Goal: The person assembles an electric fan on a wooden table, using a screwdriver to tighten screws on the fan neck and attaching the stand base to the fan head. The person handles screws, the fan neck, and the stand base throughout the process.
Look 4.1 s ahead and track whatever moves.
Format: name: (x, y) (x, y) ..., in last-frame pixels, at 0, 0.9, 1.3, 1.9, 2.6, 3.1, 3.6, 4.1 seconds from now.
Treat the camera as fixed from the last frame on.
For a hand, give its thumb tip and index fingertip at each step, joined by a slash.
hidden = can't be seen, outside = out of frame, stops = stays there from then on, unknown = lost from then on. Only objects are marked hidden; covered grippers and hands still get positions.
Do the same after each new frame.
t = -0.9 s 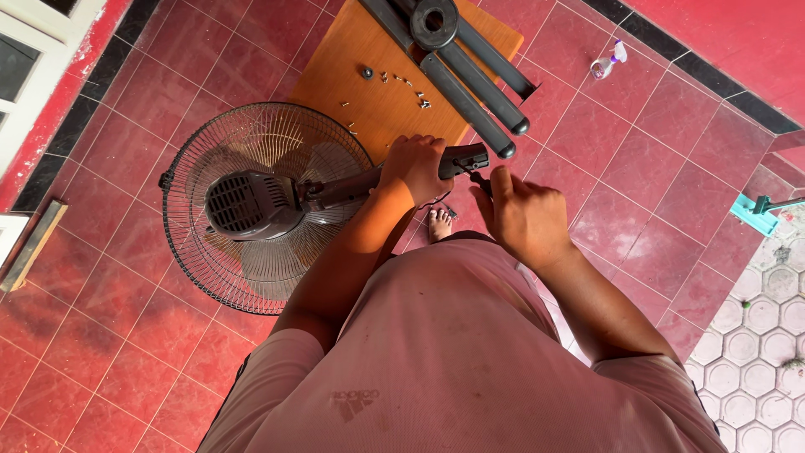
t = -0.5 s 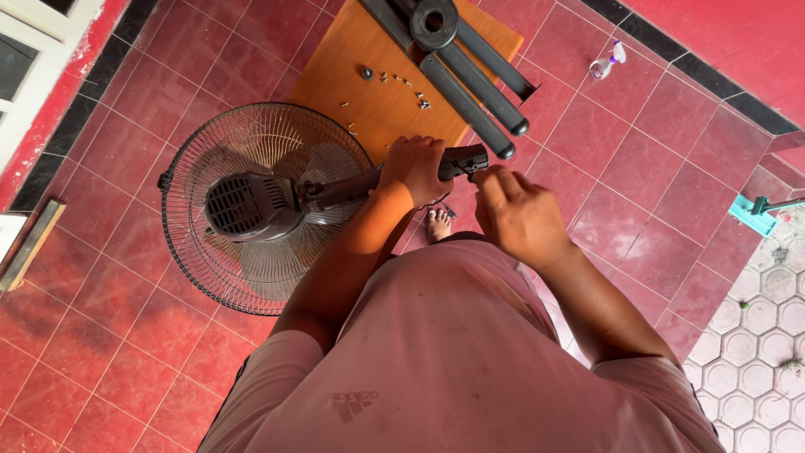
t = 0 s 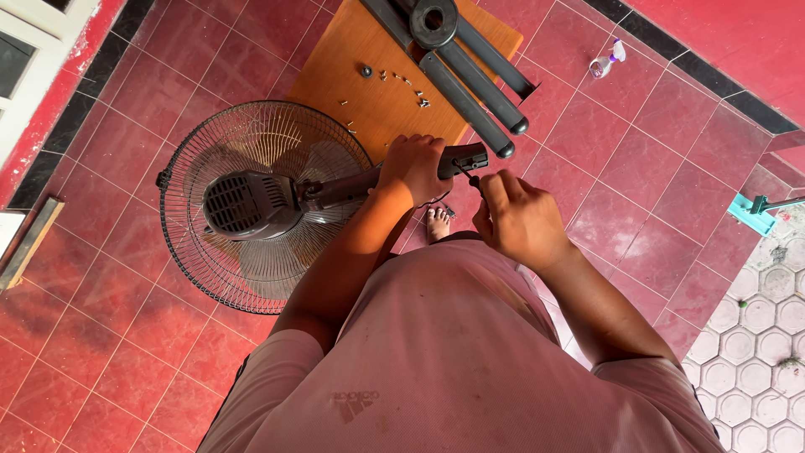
right hand: (484, 204)/(487, 191) (466, 199)/(478, 189) (477, 207)/(478, 187) (479, 206)/(471, 193) (484, 202)/(486, 178) (493, 206)/(476, 182) (489, 213)/(477, 187) (465, 205)/(474, 187)

